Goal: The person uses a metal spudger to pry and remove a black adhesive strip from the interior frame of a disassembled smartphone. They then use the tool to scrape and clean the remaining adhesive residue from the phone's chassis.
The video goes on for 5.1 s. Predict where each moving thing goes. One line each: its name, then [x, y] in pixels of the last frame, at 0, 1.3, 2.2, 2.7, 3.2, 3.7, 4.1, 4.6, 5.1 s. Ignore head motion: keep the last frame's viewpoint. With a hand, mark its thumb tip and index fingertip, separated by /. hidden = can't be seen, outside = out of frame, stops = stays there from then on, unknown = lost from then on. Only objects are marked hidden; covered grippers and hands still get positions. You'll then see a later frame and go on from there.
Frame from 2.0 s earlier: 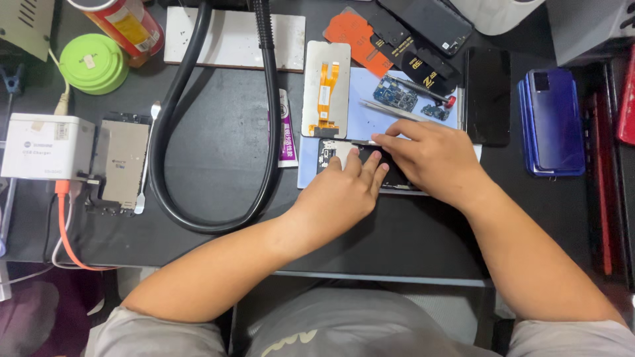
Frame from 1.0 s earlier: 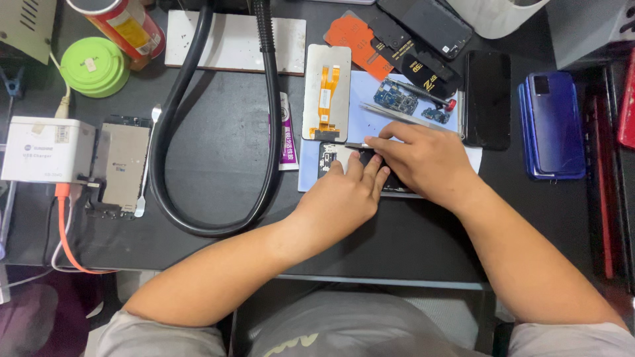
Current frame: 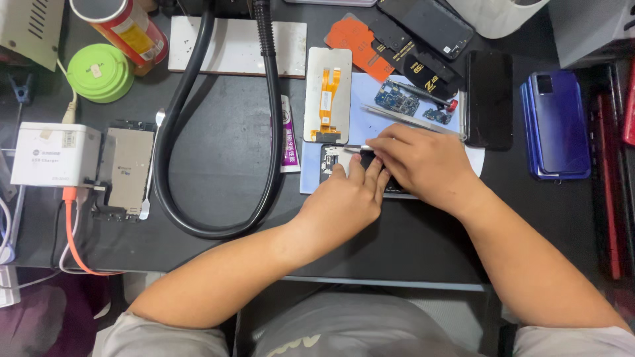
left hand: [365, 193]/[379, 167] [365, 191]/[378, 165] [368, 191]/[377, 165] [366, 192]/[379, 164] [362, 188]/[374, 165] [333, 189]/[352, 164] stops

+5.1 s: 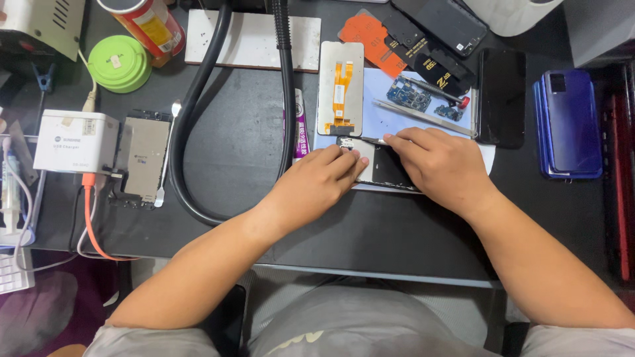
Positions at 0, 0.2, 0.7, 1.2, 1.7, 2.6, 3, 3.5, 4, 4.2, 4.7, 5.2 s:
thin metal spudger: [383, 142] [384, 142] [383, 143] [381, 142] [372, 141] [369, 140] [369, 140] [403, 144] [405, 148] stops
left hand: [349, 182]/[364, 158] [347, 181]/[364, 158] [346, 183]/[363, 157] [345, 183]/[364, 158] [349, 183]/[362, 159] [347, 184]/[362, 160] [347, 183]/[362, 160] [353, 190]/[363, 164] [345, 145]/[341, 136] [344, 141]/[340, 137] [346, 133]/[337, 129] [353, 144]/[348, 141]
right hand: [399, 151]/[390, 141] [397, 151]/[390, 141] [398, 152]/[389, 141] [399, 153]/[386, 141] [392, 153]/[376, 140] [387, 151]/[373, 138] [382, 147]/[372, 138] [398, 198]/[395, 142] [398, 196]/[394, 145] stops

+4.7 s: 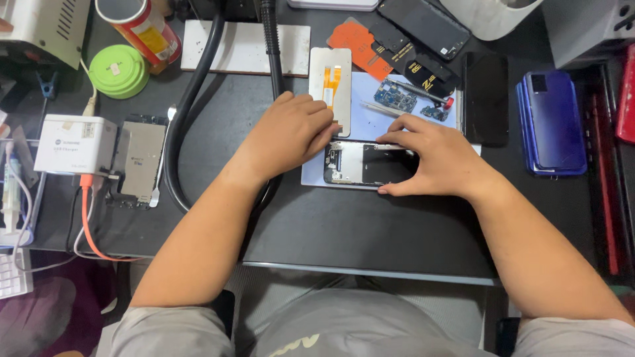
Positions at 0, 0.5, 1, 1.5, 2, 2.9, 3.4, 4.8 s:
left hand: [335, 132]/[327, 127] [343, 142]/[338, 140] [345, 142]/[338, 137] [341, 127]/[331, 123] [345, 143]/[339, 134] [344, 141]/[337, 131] [339, 124]/[325, 125] [355, 143]/[346, 132]

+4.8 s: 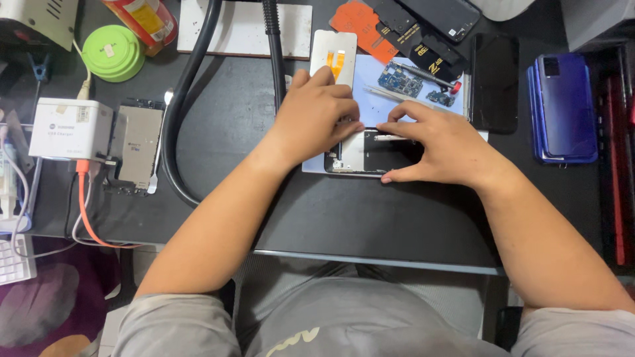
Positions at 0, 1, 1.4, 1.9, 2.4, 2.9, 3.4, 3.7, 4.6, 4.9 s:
thin metal spudger: [393, 138] [394, 139] [393, 140] [393, 141] [391, 142] [391, 141] [392, 142] [392, 142] [415, 121] [410, 122]
left hand: [360, 130]/[351, 118] [369, 128]/[360, 123] [368, 128]/[359, 121] [360, 133]/[357, 125] [355, 125]/[350, 121] [357, 130]/[353, 127] [361, 127]/[355, 119] [340, 95]/[329, 89] [359, 131]/[344, 126] [368, 135]/[349, 122]
right hand: [386, 181]/[378, 129] [387, 183]/[380, 130] [386, 183]/[381, 131] [386, 184]/[379, 131] [385, 184]/[378, 132] [385, 184]/[377, 132] [386, 186]/[379, 133] [386, 185]/[379, 131] [404, 135]/[427, 130] [392, 136]/[424, 133]

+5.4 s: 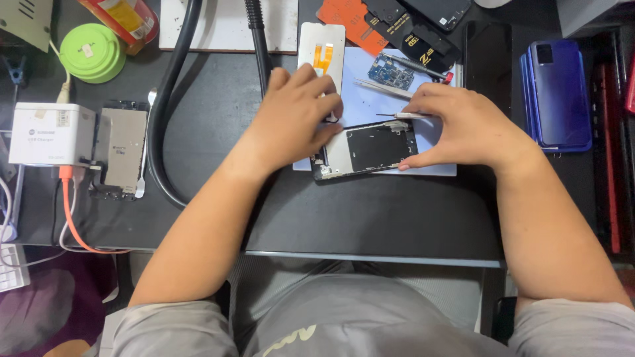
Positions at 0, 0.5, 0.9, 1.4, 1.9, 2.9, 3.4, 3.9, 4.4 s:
thin metal spudger: [411, 116] [409, 119] [409, 119] [387, 126] [386, 132] stops
left hand: [339, 129]/[333, 119] [305, 136]/[309, 125] [311, 131]/[313, 126] [317, 127]/[315, 124] [322, 127]/[315, 124] [320, 128]/[317, 123] [309, 129]/[313, 126] [318, 117]/[314, 113] [320, 136]/[319, 123]
right hand: [405, 168]/[406, 116] [403, 170]/[406, 117] [403, 170]/[406, 117] [382, 184]/[378, 118] [381, 180]/[375, 126] stops

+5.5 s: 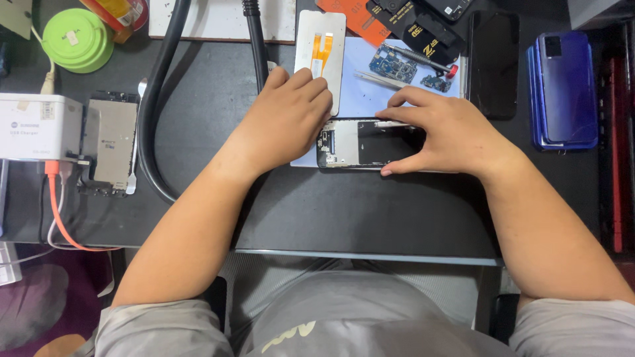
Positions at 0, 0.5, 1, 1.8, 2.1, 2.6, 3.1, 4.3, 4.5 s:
left hand: [324, 115]/[319, 111] [310, 97]/[285, 103] [317, 119]/[307, 110] [326, 124]/[308, 117] [320, 121]/[310, 112] [324, 118]/[315, 117] [316, 118]/[310, 120] [321, 115]/[313, 109] [310, 117]/[301, 118]

